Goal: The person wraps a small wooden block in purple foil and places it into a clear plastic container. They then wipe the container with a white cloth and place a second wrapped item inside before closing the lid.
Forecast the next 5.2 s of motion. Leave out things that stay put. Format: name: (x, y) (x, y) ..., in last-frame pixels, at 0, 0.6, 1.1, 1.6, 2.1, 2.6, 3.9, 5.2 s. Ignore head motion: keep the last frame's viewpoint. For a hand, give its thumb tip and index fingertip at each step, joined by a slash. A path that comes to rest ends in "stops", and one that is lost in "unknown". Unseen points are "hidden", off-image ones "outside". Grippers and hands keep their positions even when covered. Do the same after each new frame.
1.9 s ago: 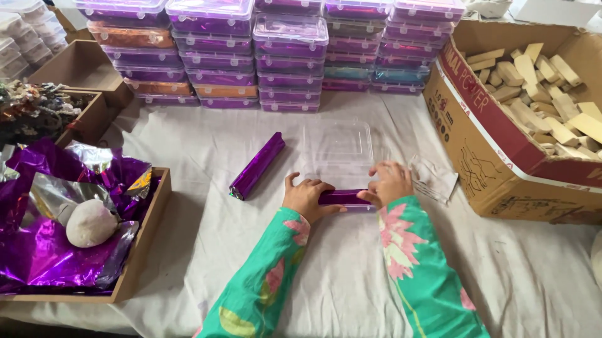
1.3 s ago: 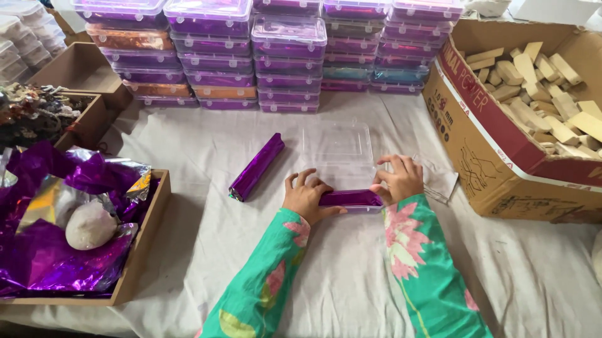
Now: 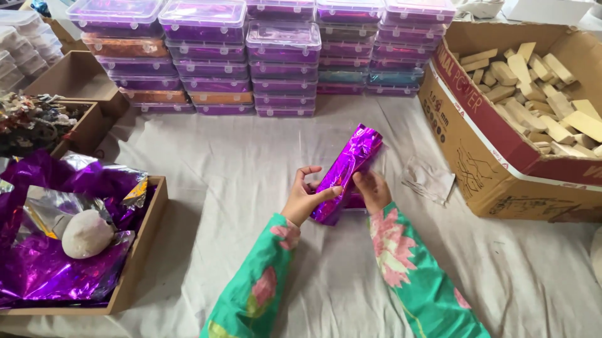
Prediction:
purple foil-wrapped block: (346, 174) (352, 179) (361, 168) (339, 176) (336, 182) (335, 183) (338, 185) (333, 185)
left hand: (336, 191)/(318, 169) (339, 196)/(335, 172) (329, 179)/(331, 165) (326, 185)/(310, 157) (326, 193)/(319, 175) (321, 192)/(314, 176) (303, 173)/(300, 176) (302, 173)/(298, 176)
right hand: (358, 175)/(351, 165) (367, 181)/(351, 169) (371, 171)/(376, 158) (344, 192)/(347, 167) (339, 196)/(336, 175) (353, 187)/(352, 172) (376, 176)/(368, 165) (358, 175)/(360, 169)

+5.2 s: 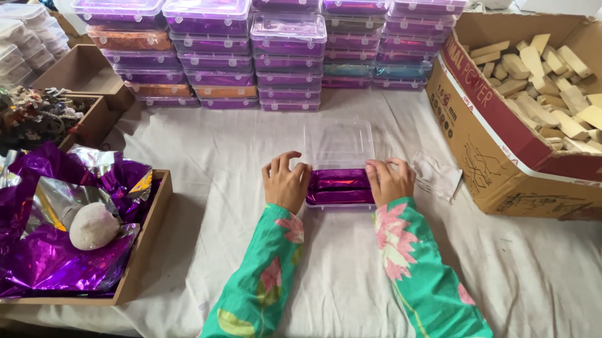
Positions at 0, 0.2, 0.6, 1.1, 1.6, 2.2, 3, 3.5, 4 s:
left hand: (309, 167)/(304, 170) (307, 167)/(303, 170) (293, 158)/(297, 159) (305, 171)/(298, 154) (307, 173)/(299, 158) (308, 168)/(293, 158) (310, 177)/(295, 159) (308, 168)/(294, 154) (338, 188)/(334, 165)
right hand: (365, 170)/(368, 164) (369, 170)/(369, 168) (397, 158)/(389, 151) (418, 156)/(385, 150) (377, 177)/(384, 151) (388, 173)/(378, 166) (379, 178)/(375, 165) (375, 174)/(371, 153) (347, 185)/(352, 159)

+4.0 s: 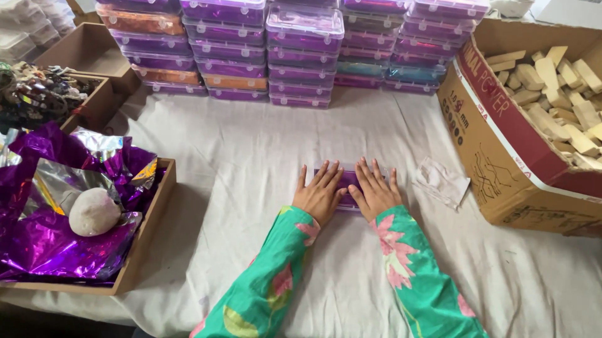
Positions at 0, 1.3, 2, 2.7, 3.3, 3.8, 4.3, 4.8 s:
white cloth: (442, 183) (426, 174) (371, 192) (362, 189) (347, 191) (353, 186) (364, 187) (372, 179)
left hand: (343, 192)/(340, 168) (324, 170)/(327, 165) (322, 169)/(323, 165) (313, 167)/(312, 158) (318, 165)/(311, 157) (321, 165)/(309, 154) (315, 164)/(307, 154) (312, 160)/(298, 153)
right hand: (352, 189)/(359, 163) (421, 173)/(426, 171) (371, 177)/(378, 159) (319, 221)/(337, 174) (313, 236)/(326, 180) (321, 226)/(334, 176) (332, 215)/(351, 168) (354, 203)/(366, 162)

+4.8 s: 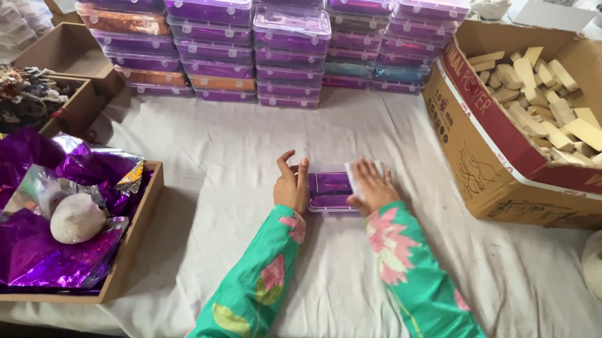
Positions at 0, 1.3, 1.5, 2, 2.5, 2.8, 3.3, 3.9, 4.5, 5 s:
white cloth: (363, 178) (333, 202) (347, 190) (338, 183) (335, 187) (365, 177) (368, 177) (369, 176) (361, 174) (334, 175)
left hand: (304, 160)/(290, 153) (300, 161)/(293, 158) (301, 161)/(293, 157) (304, 165)/(293, 157) (299, 163)/(294, 157) (300, 160)/(294, 156) (303, 161)/(296, 157) (303, 161)/(297, 156) (303, 162)/(299, 159) (304, 162)/(301, 160)
right hand: (346, 203)/(357, 162) (337, 207)/(325, 192) (361, 175)/(369, 151) (306, 220)/(315, 177) (304, 233)/(311, 182) (332, 208)/(339, 168) (339, 204)/(343, 168) (340, 207)/(342, 171) (344, 203)/(353, 175) (310, 222)/(313, 184)

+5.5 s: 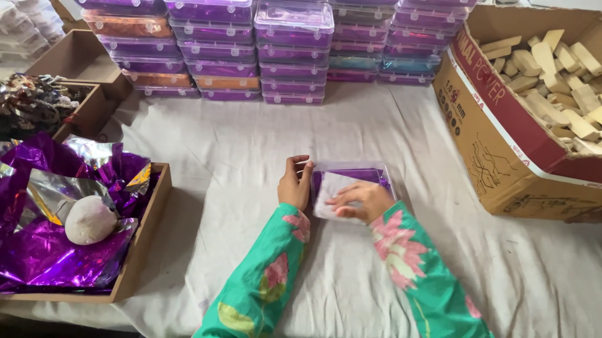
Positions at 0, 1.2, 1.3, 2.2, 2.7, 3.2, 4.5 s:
white cloth: (340, 196) (344, 171) (346, 169) (376, 191) (329, 196) (327, 182) (355, 189)
right hand: (337, 217)/(335, 207) (318, 214)/(319, 171) (319, 208)/(322, 167) (365, 176)/(382, 179) (316, 227)/(324, 201) (320, 224)/(322, 173) (386, 161)/(387, 151)

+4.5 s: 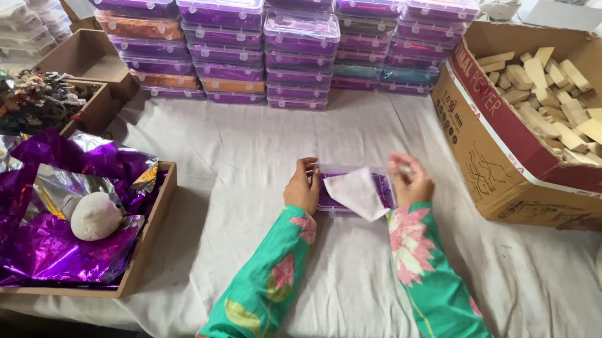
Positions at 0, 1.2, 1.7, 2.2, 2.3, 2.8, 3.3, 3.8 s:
white cloth: (357, 192) (366, 183) (358, 186) (335, 201) (334, 197) (345, 173) (377, 179) (375, 207)
left hand: (317, 169)/(313, 161) (316, 168)/(307, 157) (316, 165)/(309, 158) (318, 166)/(310, 158) (318, 165)/(310, 158) (319, 168)/(312, 163) (357, 192)/(351, 164) (359, 219)/(365, 183)
right hand: (388, 165)/(389, 156) (367, 199)/(358, 172) (350, 207)/(349, 169) (338, 218)/(326, 202) (340, 215)/(327, 203) (354, 187)/(339, 173) (386, 184)/(378, 177) (383, 197)/(381, 196)

